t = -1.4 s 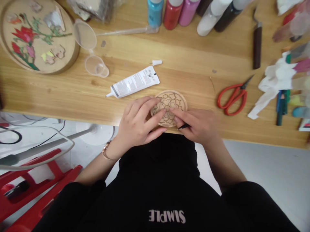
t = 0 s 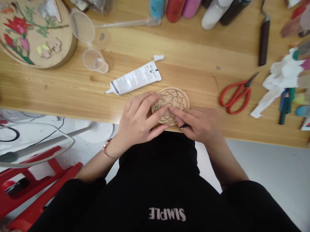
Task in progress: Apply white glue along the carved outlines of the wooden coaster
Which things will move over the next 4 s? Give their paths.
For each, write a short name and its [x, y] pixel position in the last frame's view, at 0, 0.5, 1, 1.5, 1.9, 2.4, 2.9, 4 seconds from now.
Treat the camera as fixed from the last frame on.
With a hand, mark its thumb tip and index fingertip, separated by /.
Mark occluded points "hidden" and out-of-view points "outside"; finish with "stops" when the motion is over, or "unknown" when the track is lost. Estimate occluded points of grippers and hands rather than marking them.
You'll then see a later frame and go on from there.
black tweezers: [185, 126] [186, 125] [187, 124] [185, 123] [183, 123] [182, 122] [186, 119] [181, 120]

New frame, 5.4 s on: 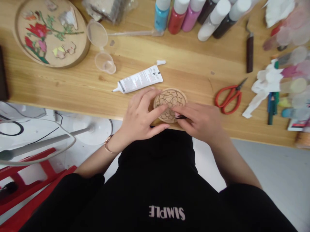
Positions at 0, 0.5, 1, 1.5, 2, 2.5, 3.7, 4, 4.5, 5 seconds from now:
black tweezers: [181, 117] [182, 115] [179, 117] [181, 113] [182, 111] [181, 112] [177, 116] [179, 115] [177, 115] [176, 115]
right hand: [179, 115]/[171, 111] [180, 112]/[172, 106] [178, 113]/[174, 107] [177, 108]/[172, 106] stops

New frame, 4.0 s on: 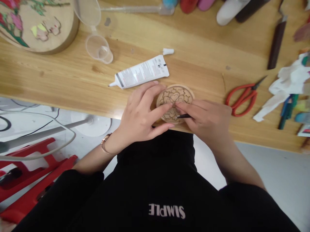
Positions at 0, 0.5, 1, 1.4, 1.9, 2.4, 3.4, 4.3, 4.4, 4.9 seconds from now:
round wooden coaster with flower outline: [175, 104] [175, 104] [175, 104] [174, 104] [174, 104] [173, 103] [178, 94] stops
black tweezers: [185, 116] [183, 117] [181, 116] [181, 114] [206, 111] [214, 101] [223, 99] [228, 85] [228, 84] [221, 115]
short thin gold wire: [224, 82] [224, 82] [224, 82] [224, 82] [224, 82] [224, 82] hidden [220, 85] [221, 84] [204, 115]
left hand: [176, 130]/[173, 109] [175, 128]/[172, 108] [173, 125]/[175, 106] [173, 126]/[173, 106] [172, 126]/[174, 101] [173, 125]/[176, 101] [166, 114]/[170, 88] [170, 112]/[169, 89] [172, 111]/[172, 87] [205, 126]/[202, 108]
right hand: [183, 108]/[176, 104] [183, 107]/[177, 106] [182, 107]/[178, 108] [184, 107]/[177, 107] [198, 106]/[191, 98] [212, 103]/[212, 87] [223, 98]/[220, 87] [222, 93]/[219, 95] [222, 93]/[219, 96] [211, 122]/[213, 126]

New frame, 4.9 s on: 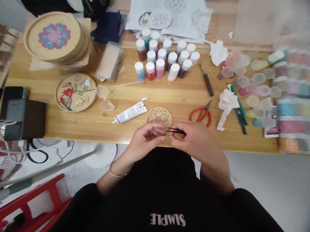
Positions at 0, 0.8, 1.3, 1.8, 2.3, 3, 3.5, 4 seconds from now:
black tweezers: [177, 131] [170, 139] [173, 144] [172, 143] [172, 142] [171, 143] [169, 140] [169, 140]
short thin gold wire: [168, 132] [162, 139] [165, 145] [166, 146] [164, 145] [163, 145] [161, 138] [161, 139]
left hand: [166, 139]/[165, 128] [161, 135]/[158, 135] [160, 144]/[162, 146] [162, 143]/[163, 143] [160, 139]/[162, 142] [159, 139]/[160, 141] [157, 137]/[159, 136] [158, 138]/[161, 137]
right hand: [173, 136]/[175, 139] [165, 137]/[160, 137] [172, 144]/[168, 146] [168, 144]/[165, 144] [166, 141]/[162, 143] [167, 142]/[162, 143] [164, 137]/[159, 138] [166, 138]/[159, 137]

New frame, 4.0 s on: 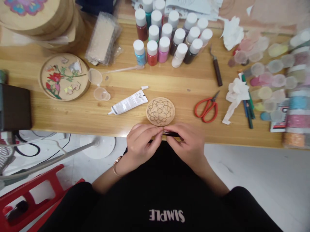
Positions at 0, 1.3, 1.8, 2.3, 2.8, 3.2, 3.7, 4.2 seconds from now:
round wooden coaster with flower outline: [160, 111] [160, 111] [160, 111] [161, 111] [158, 118] stops
black tweezers: [173, 134] [184, 129] [192, 115] [189, 112] [185, 118] [178, 113] [175, 115] [174, 115]
short thin gold wire: [164, 132] [166, 126] [182, 110] [178, 108] [176, 112] [167, 110] [165, 113] [164, 114]
left hand: [160, 131]/[164, 131] [166, 133]/[163, 137] [161, 126]/[149, 113] [169, 124]/[153, 100] [163, 139]/[157, 106] [164, 135]/[153, 110] [164, 135]/[159, 116] [164, 135]/[159, 117]
right hand: [169, 131]/[162, 131] [171, 127]/[169, 126] [182, 114]/[182, 112] [178, 110]/[179, 109] [176, 115]/[176, 115] [168, 113]/[167, 112] [168, 113]/[166, 113] [167, 114]/[165, 113]

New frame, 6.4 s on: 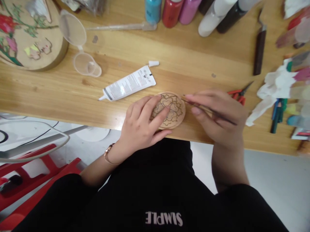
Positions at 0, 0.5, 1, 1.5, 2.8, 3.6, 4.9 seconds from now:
round wooden coaster with flower outline: [168, 111] [167, 110] [168, 110] [168, 110] [163, 110] stops
black tweezers: [209, 110] [196, 105] [197, 98] [197, 96] [200, 106] [194, 109] [193, 110]
left hand: [173, 132]/[168, 108] [173, 132]/[168, 108] [173, 132]/[168, 109] [172, 131]/[169, 108] [160, 128]/[167, 93] [166, 132]/[165, 112] [167, 133]/[166, 111]
right hand: [191, 111]/[185, 99] [182, 109]/[171, 108] [183, 105]/[175, 105] [180, 104]/[175, 105] [182, 109]/[176, 109] [178, 111]/[171, 112] [177, 112]/[171, 112]

